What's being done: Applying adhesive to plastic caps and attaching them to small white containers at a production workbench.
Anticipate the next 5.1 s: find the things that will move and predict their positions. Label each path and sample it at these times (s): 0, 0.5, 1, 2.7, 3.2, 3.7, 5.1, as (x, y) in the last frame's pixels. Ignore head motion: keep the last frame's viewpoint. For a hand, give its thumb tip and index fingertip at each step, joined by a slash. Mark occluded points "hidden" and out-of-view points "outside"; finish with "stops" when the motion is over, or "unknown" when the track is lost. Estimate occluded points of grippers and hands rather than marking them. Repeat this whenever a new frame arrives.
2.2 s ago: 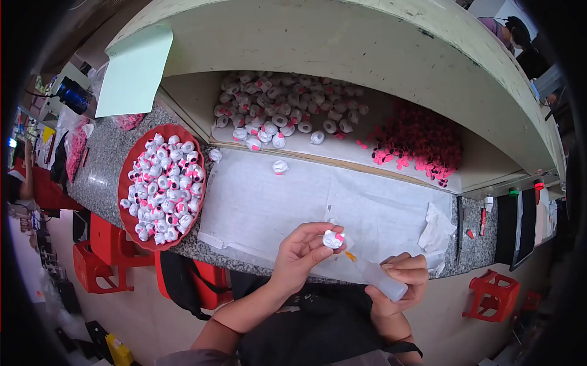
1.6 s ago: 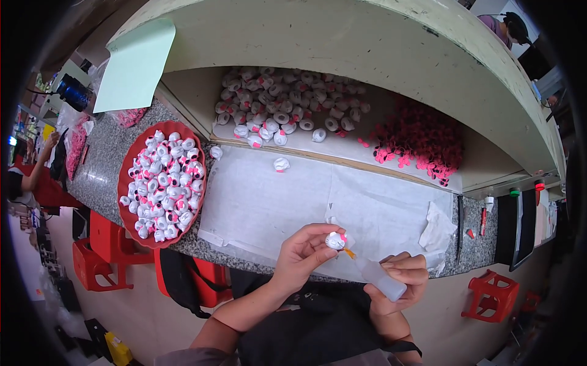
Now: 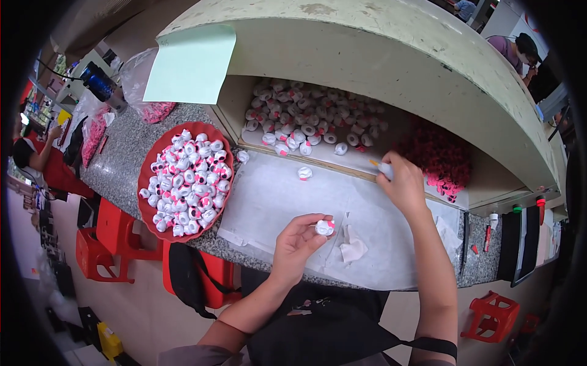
translucent glue bottle with orange needle tip: (386, 170) (395, 250) (374, 256) hidden (554, 234) (564, 235) (375, 262)
small white container with pink bow: (325, 227) (338, 235) (340, 245) hidden (286, 236) (311, 233) (349, 257)
small pink and black plastic cap: hidden (364, 240) (342, 251) hidden (284, 240) (309, 236) (354, 261)
left hand: (323, 239)/(320, 217) (336, 247)/(336, 224) (337, 255)/(342, 239) (343, 236)/(350, 217) (282, 242)/(284, 226) (305, 241)/(309, 222) (341, 264)/(346, 251)
right hand: (384, 174)/(386, 164) (369, 244)/(372, 241) (349, 255)/(355, 249) unknown

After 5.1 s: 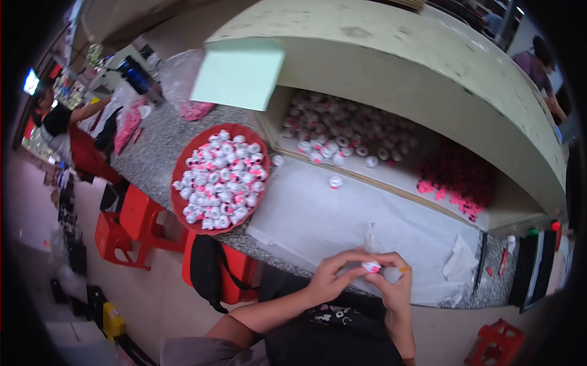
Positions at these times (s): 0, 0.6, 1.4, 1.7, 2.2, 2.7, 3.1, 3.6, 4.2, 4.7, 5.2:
translucent glue bottle with orange needle tip: (393, 274) (374, 270) (390, 267) (389, 264) (391, 264) (398, 265) (385, 266) (394, 261) (430, 276) (408, 295) (409, 296)
small white container with pink bow: (371, 266) (264, 233) hidden hidden hidden hidden hidden hidden hidden hidden hidden
small white container with pink bow: (336, 182) (336, 182) (336, 182) (336, 182) (336, 182) (336, 182) (324, 184) (349, 220) (369, 249) (373, 254) (375, 254)
small pink and black plastic cap: (374, 270) (266, 237) hidden hidden hidden hidden hidden hidden hidden hidden hidden
left hand: (362, 272)/(368, 259) (264, 239)/(261, 229) (328, 314)/(335, 310) (281, 271)/(268, 253) (227, 268)/(229, 258) (286, 255)/(288, 249) (317, 189)/(325, 180) (341, 217)/(345, 207) (364, 257)/(369, 237) (367, 264)/(372, 243) (369, 267)/(374, 246)
right hand: (366, 276)/(372, 259) (354, 268)/(361, 240) (377, 261)/(380, 248) (376, 258)/(379, 247) (377, 259)/(380, 248) (383, 258)/(388, 249) (372, 261)/(376, 248) (383, 267)/(392, 245) (425, 277)/(442, 271) (385, 303)/(419, 290) (384, 303)/(416, 290)

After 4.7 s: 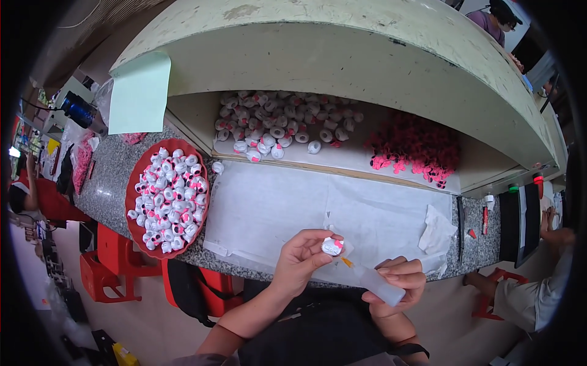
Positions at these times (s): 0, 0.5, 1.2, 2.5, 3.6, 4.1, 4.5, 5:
translucent glue bottle with orange needle tip: (380, 285) (381, 286) (378, 287) (391, 271) hidden (380, 165) (367, 234) (385, 240)
small white container with pink bow: (332, 246) (335, 246) (337, 247) (322, 240) (277, 213) (291, 217) (311, 229) (333, 235)
small pink and black plastic cap: hidden hidden hidden hidden hidden hidden (346, 228) (359, 230)
left hand: (329, 258)/(330, 234) (333, 260)/(333, 236) (333, 259)/(334, 236) (326, 255)/(325, 234) (279, 224)/(272, 202) (291, 229)/(284, 205) (308, 239)/(302, 214) (330, 247)/(327, 222)
right hand: (355, 298)/(391, 278) (354, 298)/(388, 279) (349, 295)/(384, 280) (369, 279)/(400, 262) (371, 135)/(366, 125) (373, 170)/(377, 147) (347, 233)/(346, 227) (359, 237)/(363, 234)

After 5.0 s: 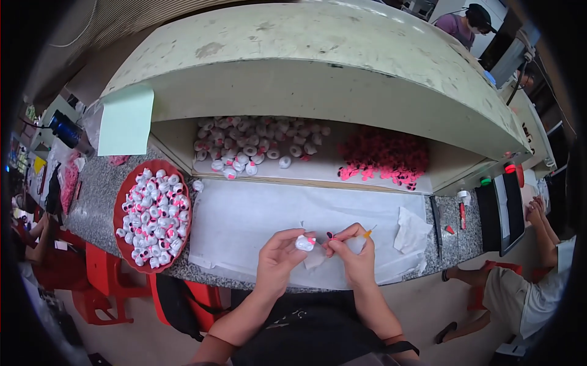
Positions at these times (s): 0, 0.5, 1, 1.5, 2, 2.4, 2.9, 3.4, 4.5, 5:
translucent glue bottle with orange needle tip: (357, 243) (353, 247) (369, 259) (354, 262) (346, 267) (345, 269) (347, 275) (349, 269) (346, 269) (341, 265)
small white container with pink bow: (305, 242) (307, 246) (311, 250) (315, 255) (315, 259) (317, 265) (318, 269) (320, 263) (318, 267) (313, 266)
small pink and black plastic cap: (331, 236) (325, 238) (340, 251) (318, 261) (318, 264) (320, 268) (322, 271) (324, 265) (322, 269) (318, 267)
left hand: (304, 254)/(299, 231) (309, 259)/(306, 236) (311, 262)/(305, 239) (311, 264)/(311, 249) (312, 271)/(314, 254) (312, 274)/(313, 260) (311, 279)/(313, 264) (315, 273)/(318, 258) (313, 275)/(316, 261) (309, 275)/(312, 259)
right hand: (331, 243)/(335, 240) (328, 244)/(330, 229) (340, 257)/(343, 249) (324, 264)/(329, 261) (319, 271)/(326, 254) (317, 276)/(320, 257) (316, 279)/(321, 262) (321, 272)/(323, 255) (318, 278)/(325, 264) (315, 276)/(321, 262)

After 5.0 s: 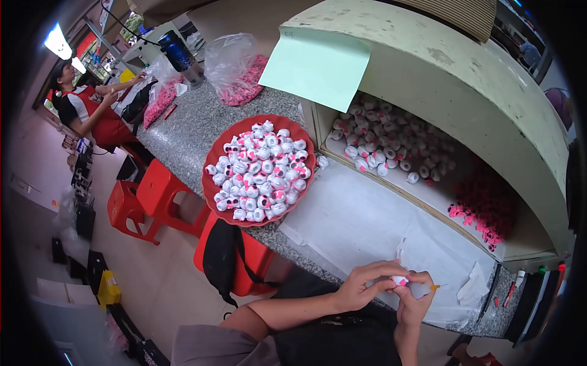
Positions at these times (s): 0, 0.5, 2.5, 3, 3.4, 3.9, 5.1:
translucent glue bottle with orange needle tip: (420, 289) (431, 284) (432, 314) (433, 315) (437, 314) (431, 313) hidden
small white container with pink bow: (322, 162) (327, 160) (402, 269) (404, 270) (403, 270) (402, 273) (352, 223)
left hand: (393, 286)/(403, 274) (315, 171)/(324, 163) (404, 278)/(412, 256) (404, 279)/(412, 258) (403, 279)/(412, 258) (404, 282)/(414, 263) (361, 236)/(362, 215)
right hand: (394, 289)/(405, 280) (412, 278)/(423, 257) (409, 317)/(439, 312) (411, 316)/(441, 311) (416, 317)/(444, 312) (405, 315)/(440, 308) (418, 177)/(415, 164)

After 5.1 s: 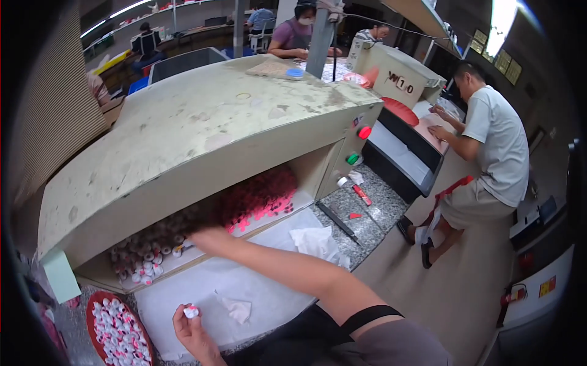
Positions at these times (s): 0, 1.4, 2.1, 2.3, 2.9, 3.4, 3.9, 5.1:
translucent glue bottle with orange needle tip: hidden (263, 278) (275, 288) (267, 289) (276, 300) (265, 306) (262, 306) (261, 293)
small white container with pink bow: (191, 312) (234, 303) (248, 312) (228, 311) (241, 308) (238, 311) (245, 317) (118, 356)
small pink and black plastic cap: hidden (244, 293) (246, 302) (247, 304) (248, 315) (243, 313) (248, 318) hidden
left hand: (196, 317)/(182, 305) (237, 316)/(224, 299) (254, 322)/(238, 300) (232, 323)/(213, 299) (245, 317)/(235, 305) (239, 320)/(230, 307) (244, 325)/(238, 315) (119, 352)/(111, 344)
right hand: (195, 237)/(184, 231) (251, 291)/(252, 283) (266, 297)/(263, 285) (258, 302)/(257, 295) (256, 314)/(258, 308) (251, 319)/(246, 301) (249, 324)/(244, 311) (248, 306)/(237, 286)

